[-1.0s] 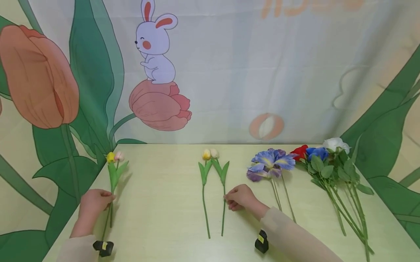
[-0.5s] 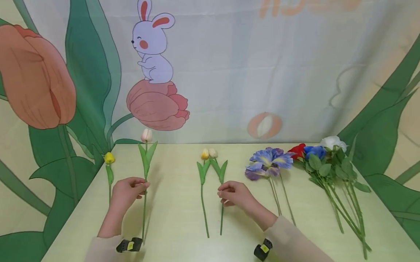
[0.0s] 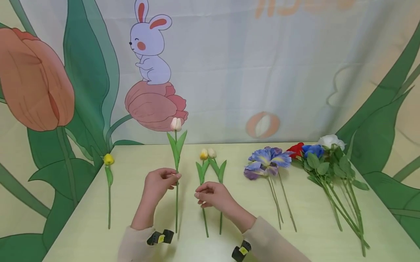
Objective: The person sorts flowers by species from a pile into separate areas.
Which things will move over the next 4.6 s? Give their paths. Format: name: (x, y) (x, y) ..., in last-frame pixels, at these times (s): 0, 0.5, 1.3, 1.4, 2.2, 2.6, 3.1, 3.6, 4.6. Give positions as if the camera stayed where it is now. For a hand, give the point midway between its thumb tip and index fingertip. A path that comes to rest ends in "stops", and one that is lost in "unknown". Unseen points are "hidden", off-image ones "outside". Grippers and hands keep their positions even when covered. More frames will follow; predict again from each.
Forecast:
pink tulip: (177, 173) (192, 169) (201, 179) (204, 182) (213, 194) stops
yellow tulip: (109, 189) (109, 189) (109, 189) (109, 189) (109, 189) (109, 189) (108, 191) (119, 181) (189, 156)
left hand: (181, 171) (194, 167) (168, 175) (160, 177) (117, 196) (117, 200) (115, 202) (124, 194) (191, 176)
right hand: (197, 188) (193, 184) (203, 189) (205, 191) (213, 200) (212, 202) (212, 202) (220, 189) (210, 170)

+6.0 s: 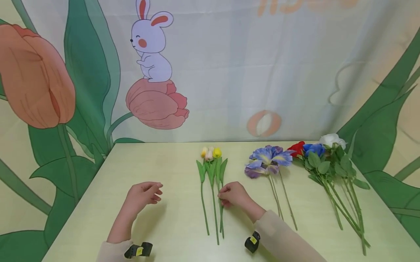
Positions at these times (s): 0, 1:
left hand: (166, 181) (152, 188)
right hand: (218, 191) (230, 197)

